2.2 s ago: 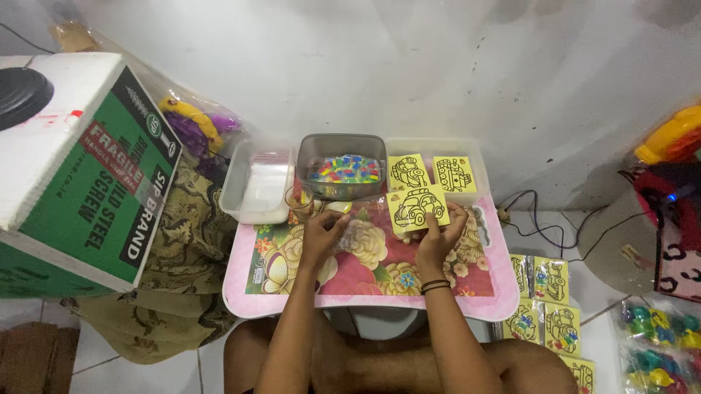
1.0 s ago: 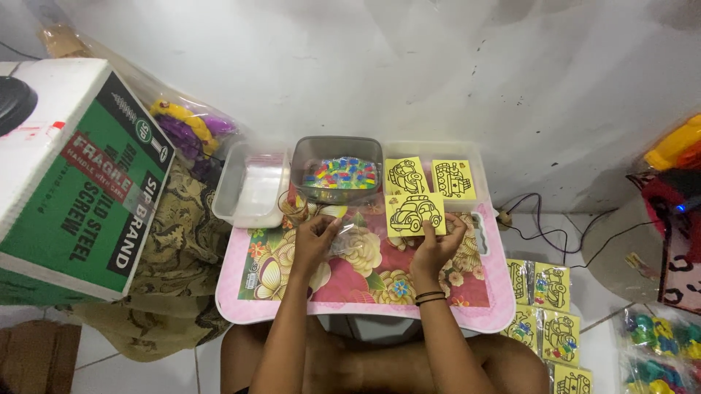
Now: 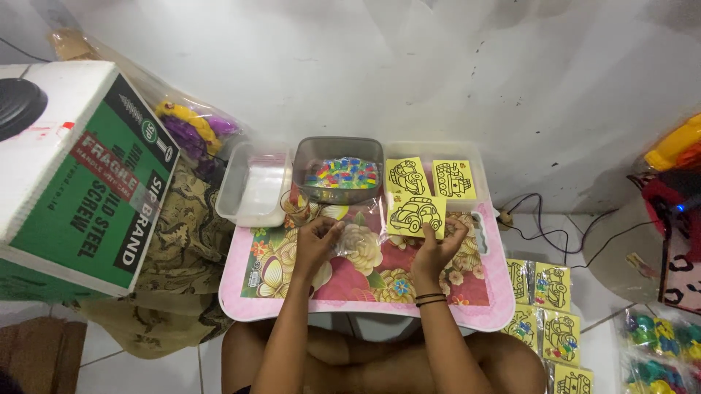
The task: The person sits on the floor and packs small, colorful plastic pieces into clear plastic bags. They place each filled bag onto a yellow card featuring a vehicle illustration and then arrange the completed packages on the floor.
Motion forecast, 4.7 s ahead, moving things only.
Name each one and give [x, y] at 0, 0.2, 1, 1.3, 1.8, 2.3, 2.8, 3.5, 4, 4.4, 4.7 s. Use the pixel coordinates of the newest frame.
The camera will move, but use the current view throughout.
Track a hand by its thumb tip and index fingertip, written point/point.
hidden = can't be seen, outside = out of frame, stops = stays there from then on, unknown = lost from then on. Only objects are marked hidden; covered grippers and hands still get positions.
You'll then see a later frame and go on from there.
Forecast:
yellow card with car drawing: [416, 216] [413, 217] [388, 218] [373, 222] [358, 227] [356, 226] [351, 229] stops
clear plastic bag: [359, 228] [353, 228] [362, 224] [375, 225] [372, 223] [368, 225] stops
small packet of colorful pieces: hidden hidden hidden hidden hidden hidden hidden hidden [342, 166] [342, 161] [375, 166]
left hand: [345, 223]/[342, 227] [341, 221]/[340, 226] [353, 221]/[357, 215] [355, 227]/[351, 215] [355, 228]/[350, 214] [347, 217]/[349, 212] [337, 218]/[340, 215] [337, 214]/[340, 215] [337, 217]/[340, 217] [332, 218]/[337, 217] [331, 219]/[336, 218]
right hand: [421, 223]/[442, 222] [424, 223]/[443, 219] [405, 216]/[419, 215] [399, 219]/[402, 221] [393, 221]/[389, 225] [403, 218]/[396, 226] [377, 160]/[373, 156] [348, 184]/[327, 177] [341, 175]/[338, 170] [339, 162]/[340, 162] [378, 168]/[372, 161]

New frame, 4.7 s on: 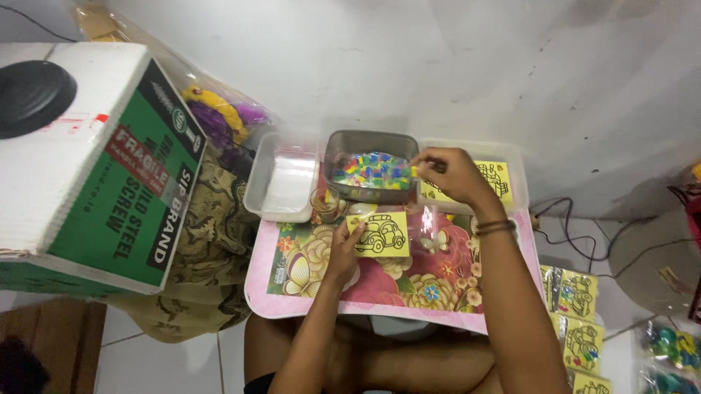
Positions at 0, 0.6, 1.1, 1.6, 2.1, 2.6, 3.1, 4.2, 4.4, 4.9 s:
yellow card with car drawing: [378, 234] [384, 240] [392, 245] [389, 246] [397, 247] [399, 248] [396, 247] [378, 226] [383, 229] [374, 238]
clear plastic bag: [394, 232] [399, 239] [404, 244] [400, 247] [408, 248] [409, 250] [407, 249] [405, 228] [411, 227] [384, 239]
small packet of colorful pieces: [414, 171] [423, 238] [397, 235] [396, 234] [390, 232] [387, 232] [383, 230] hidden hidden hidden
left hand: [362, 222]/[366, 220] [374, 229]/[376, 226] [384, 237]/[387, 227] [391, 235]/[388, 233] [389, 234]/[392, 242] [391, 234]/[392, 242] [386, 234]/[388, 243] [366, 223]/[369, 221] stops
right hand: [418, 173]/[412, 165] [432, 237]/[427, 230] [407, 235]/[419, 209] [407, 237]/[405, 237] [405, 233]/[411, 229] [398, 234]/[408, 231] [399, 233]/[408, 229] [319, 231]/[315, 209] [325, 222]/[320, 214] [330, 210]/[327, 212]

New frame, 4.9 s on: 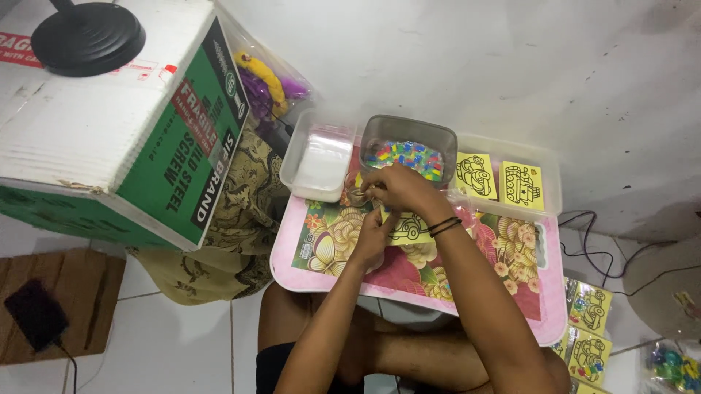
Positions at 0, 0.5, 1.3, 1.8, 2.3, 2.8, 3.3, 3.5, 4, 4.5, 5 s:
yellow card with car drawing: [406, 227] [410, 226] [418, 240] [409, 218] [409, 219] [410, 220] [410, 221] [411, 221] [411, 222] [410, 221] [415, 228]
clear plastic bag: [416, 229] [421, 228] [429, 241] [424, 217] [426, 218] [426, 219] [425, 220] [426, 220] [426, 220] [425, 220] [433, 228]
small packet of colorful pieces: hidden [390, 208] [408, 219] [391, 204] [392, 204] [394, 204] [394, 205] [395, 205] [395, 205] [394, 206] [402, 211]
left hand: [403, 212]/[408, 210] [404, 211]/[409, 210] [413, 225]/[409, 230] [395, 206]/[399, 208] [395, 208]/[401, 209] [397, 209]/[402, 210] [396, 208]/[400, 210] [397, 208]/[402, 210] [397, 208]/[402, 210] [397, 209]/[402, 210] [405, 213]/[408, 215]
right hand: [369, 192]/[364, 195] [370, 184]/[365, 180] [486, 207]/[495, 185] [485, 237]/[480, 216] [482, 238]/[486, 204] [486, 234]/[493, 202] [487, 248]/[480, 242] [485, 251]/[478, 246] [472, 235]/[475, 232] [478, 237]/[480, 235] [478, 237]/[476, 230]

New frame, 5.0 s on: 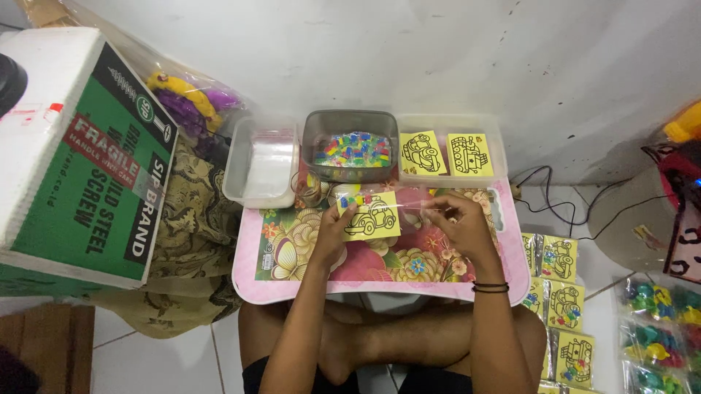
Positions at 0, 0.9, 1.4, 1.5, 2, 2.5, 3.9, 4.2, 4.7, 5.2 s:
yellow card with car drawing: [369, 217] [378, 220] [375, 220] [375, 219] [375, 219] [372, 211] [389, 234] [391, 233] [390, 233] [396, 234]
clear plastic bag: [383, 213] [388, 220] [387, 219] [387, 219] [386, 219] [384, 208] [388, 232] [390, 232] [389, 232] [394, 233]
small packet of colorful pieces: [353, 202] [367, 205] [364, 211] [364, 211] [362, 213] [359, 206] [389, 247] [392, 246] [391, 246] [399, 247]
left hand: [356, 204]/[360, 205] [364, 208]/[370, 211] [379, 221]/[372, 209] [377, 221]/[370, 208] [378, 221]/[371, 208] [374, 215]/[367, 203] [370, 216]/[368, 191] [367, 210]/[373, 204] [364, 208]/[370, 214] [371, 215]/[375, 208]
right hand: [425, 214]/[422, 207] [391, 225]/[389, 216] [395, 215]/[398, 206] [403, 211]/[406, 207] [405, 211]/[399, 211] [460, 201]/[431, 183] [403, 214]/[400, 202] [405, 212]/[404, 211] [404, 212]/[407, 212] [413, 210]/[414, 215]

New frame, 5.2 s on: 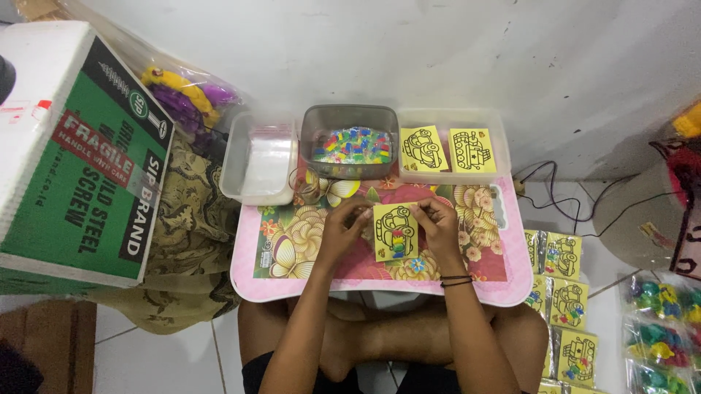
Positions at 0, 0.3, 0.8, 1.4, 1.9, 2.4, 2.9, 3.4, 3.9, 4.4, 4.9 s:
yellow card with car drawing: [395, 231] [393, 232] [394, 232] [390, 225] [388, 222] [385, 224] [386, 221] [385, 221] [391, 215] [389, 229] [398, 235]
clear plastic bag: [393, 230] [392, 231] [392, 231] [390, 224] [388, 221] [385, 223] [386, 220] [385, 220] [391, 215] [388, 229] [397, 235]
small packet of colorful pieces: [398, 244] [394, 245] [396, 246] [391, 237] [389, 235] [387, 236] [390, 234] [388, 234] [395, 225] [403, 234] [408, 234]
left hand: [370, 211]/[373, 204] [369, 211]/[373, 215] [357, 205]/[361, 225] [369, 213]/[370, 210] [372, 212]/[370, 213] [371, 214]/[368, 215] [371, 211]/[366, 213] [372, 213]/[365, 216] [364, 210]/[367, 213] [371, 217]/[370, 194] [368, 215]/[380, 214]
right hand: [413, 206]/[414, 211] [409, 207]/[410, 213] [411, 208]/[412, 216] [408, 214]/[409, 207] [409, 211]/[410, 203] [405, 213]/[407, 207] [410, 208]/[411, 201] [400, 215]/[400, 203] [403, 215]/[399, 207] [405, 212]/[402, 195] [405, 209]/[407, 205]

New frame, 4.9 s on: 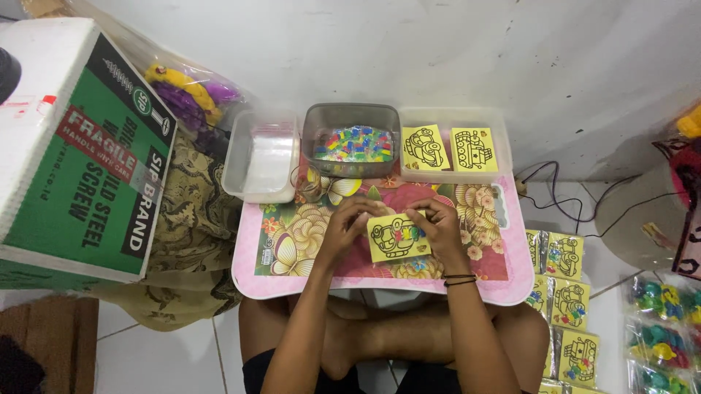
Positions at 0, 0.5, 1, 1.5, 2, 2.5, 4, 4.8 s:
yellow card with car drawing: [398, 235] [398, 237] [397, 237] [398, 206] [384, 230] [389, 234] [390, 235] [395, 236]
clear plastic bag: [396, 235] [397, 237] [395, 237] [397, 205] [384, 229] [389, 233] stops
small packet of colorful pieces: [407, 234] [407, 234] [406, 233] [410, 214] [389, 242] [390, 248] [393, 248] [400, 248]
left hand: [367, 215]/[379, 214] [378, 222]/[377, 218] [374, 218]/[374, 213] [354, 204]/[351, 188] [363, 212]/[336, 178] [371, 216]/[352, 182] [369, 211]/[371, 210] [366, 215]/[374, 207]
right hand: [404, 209]/[406, 205] [405, 208]/[406, 212] [404, 207]/[405, 198] [421, 201]/[432, 183] [409, 216]/[418, 181] [407, 214]/[410, 190] [409, 209]/[409, 207] [410, 208]/[408, 205]

